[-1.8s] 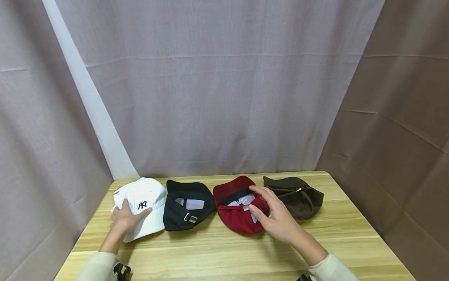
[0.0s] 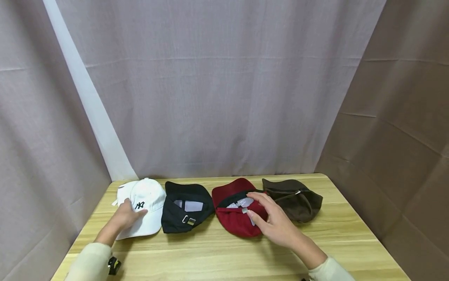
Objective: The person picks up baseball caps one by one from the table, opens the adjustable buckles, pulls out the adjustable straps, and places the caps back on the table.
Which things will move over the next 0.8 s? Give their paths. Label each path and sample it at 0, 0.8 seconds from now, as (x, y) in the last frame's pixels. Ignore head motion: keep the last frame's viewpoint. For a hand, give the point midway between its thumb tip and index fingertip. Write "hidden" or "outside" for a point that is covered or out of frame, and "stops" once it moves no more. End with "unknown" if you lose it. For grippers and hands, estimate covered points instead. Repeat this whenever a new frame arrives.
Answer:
left hand: (146, 204) (170, 195)

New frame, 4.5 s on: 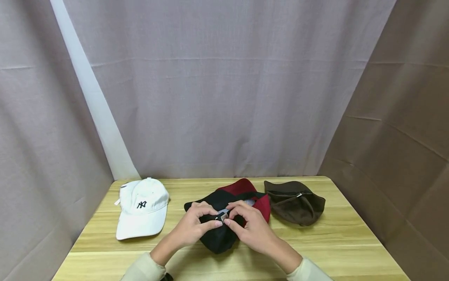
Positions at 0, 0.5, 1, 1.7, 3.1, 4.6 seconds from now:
left hand: (230, 221) (231, 222) (233, 225) (229, 221) (231, 224) (232, 231)
right hand: (234, 221) (233, 222) (233, 221) (236, 218) (230, 225) (235, 232)

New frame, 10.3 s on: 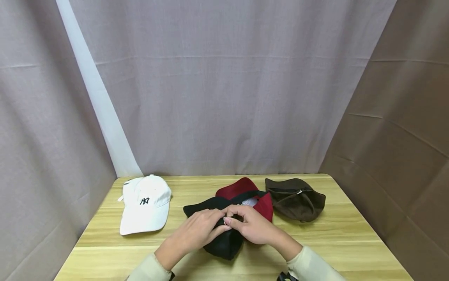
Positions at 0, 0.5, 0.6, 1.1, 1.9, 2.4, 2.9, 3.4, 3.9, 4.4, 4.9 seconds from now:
right hand: (234, 223) (239, 220) (237, 220) (230, 225) (233, 224) (234, 223) (232, 224) (233, 216) (228, 215) (229, 219) (233, 221)

